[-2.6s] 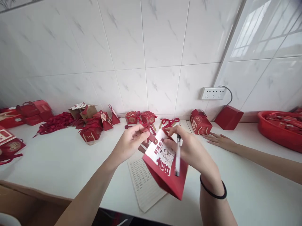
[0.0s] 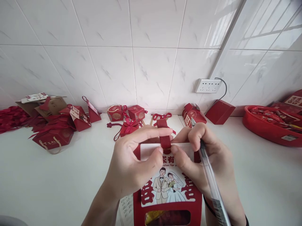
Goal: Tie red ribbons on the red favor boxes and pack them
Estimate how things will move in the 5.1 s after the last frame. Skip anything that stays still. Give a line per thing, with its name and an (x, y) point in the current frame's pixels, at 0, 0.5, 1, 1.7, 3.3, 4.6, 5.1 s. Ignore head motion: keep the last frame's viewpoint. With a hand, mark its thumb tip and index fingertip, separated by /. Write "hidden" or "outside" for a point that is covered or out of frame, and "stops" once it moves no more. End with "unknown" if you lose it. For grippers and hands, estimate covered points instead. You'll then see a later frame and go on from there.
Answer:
red favor box with wedding couple picture: (167, 188) (231, 215) hidden hidden hidden hidden hidden
clear pen with black cap: (211, 182) (236, 123) hidden hidden hidden (120, 215) (120, 215)
right hand: (175, 144)/(198, 152) (205, 168)/(206, 160) (145, 170)/(147, 166) unknown

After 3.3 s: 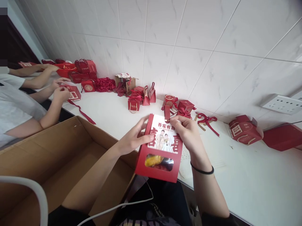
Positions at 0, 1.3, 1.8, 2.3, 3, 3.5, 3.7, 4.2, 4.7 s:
red favor box with wedding couple picture: (161, 149) hidden (141, 148) (144, 134) (112, 141) (111, 142) (113, 142) (107, 136) (98, 140)
right hand: (170, 120)/(168, 126) (152, 147)/(150, 150) (151, 148)/(150, 149) (151, 148)/(148, 143) (152, 149)/(151, 151) stops

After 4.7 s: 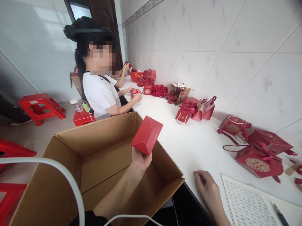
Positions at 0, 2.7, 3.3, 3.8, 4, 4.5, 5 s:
red favor box with wedding couple picture: (147, 135) (149, 141) (149, 141) hidden hidden hidden hidden
clear pen with black cap: (280, 215) outside outside outside outside stops
left hand: (142, 140)/(141, 139) (195, 137)/(197, 133) (270, 186)/(273, 190) (269, 189)/(269, 193) stops
right hand: (197, 174)/(194, 175) (285, 222)/(288, 218) outside (270, 218)/outside (269, 221)/outside (268, 225)/outside (271, 225)/outside

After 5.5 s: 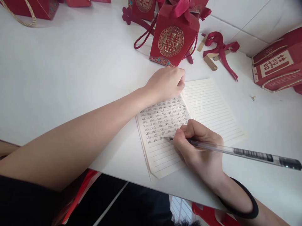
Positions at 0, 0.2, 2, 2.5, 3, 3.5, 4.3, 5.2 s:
clear pen with black cap: (234, 151) (244, 149) hidden hidden hidden hidden (192, 195) (260, 196)
red cube favor box with ribbon bow and gold emblem: (174, 38) (174, 38) (174, 38) (169, 31) (176, 32) hidden (134, 164) (138, 160)
left hand: (179, 84)/(180, 89) (178, 84)/(179, 89) (171, 86)/(174, 90) (173, 50)/(166, 5) (178, 38)/outside (82, 199)/(82, 59) unknown
right hand: (176, 131)/(196, 147) (188, 123)/(201, 140) unknown

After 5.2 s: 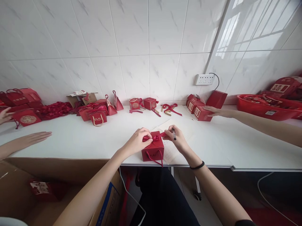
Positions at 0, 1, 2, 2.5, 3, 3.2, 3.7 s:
clear pen with black cap: (174, 135) (171, 141) (172, 141) (172, 141) (176, 145) (179, 145) (187, 147)
red cube favor box with ribbon bow and gold emblem: (153, 147) (152, 147) (153, 148) (153, 148) (155, 148) (157, 148) (159, 148)
left hand: (152, 139)/(152, 141) (146, 136)/(145, 138) (144, 135)/(139, 143) (146, 135)/(138, 144) (145, 137)/(140, 145) (146, 137)/(142, 145) (162, 155)/(162, 134)
right hand: (164, 129)/(169, 131) (158, 134)/(162, 135) (160, 134)/(165, 137) (161, 132)/(167, 139) (164, 136)/(170, 138) (167, 136)/(173, 139) (180, 136)/(181, 138)

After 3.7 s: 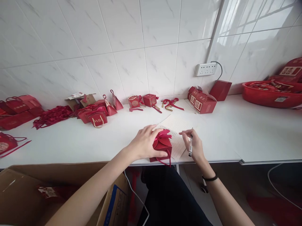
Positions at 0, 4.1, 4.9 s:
clear pen with black cap: (191, 143) (190, 131) (183, 130)
left hand: (164, 153)/(163, 131) (120, 132)/(118, 121) (169, 124)/(171, 124)
right hand: (183, 132)/(183, 134) (176, 126)/(174, 133) (168, 131)/(174, 134)

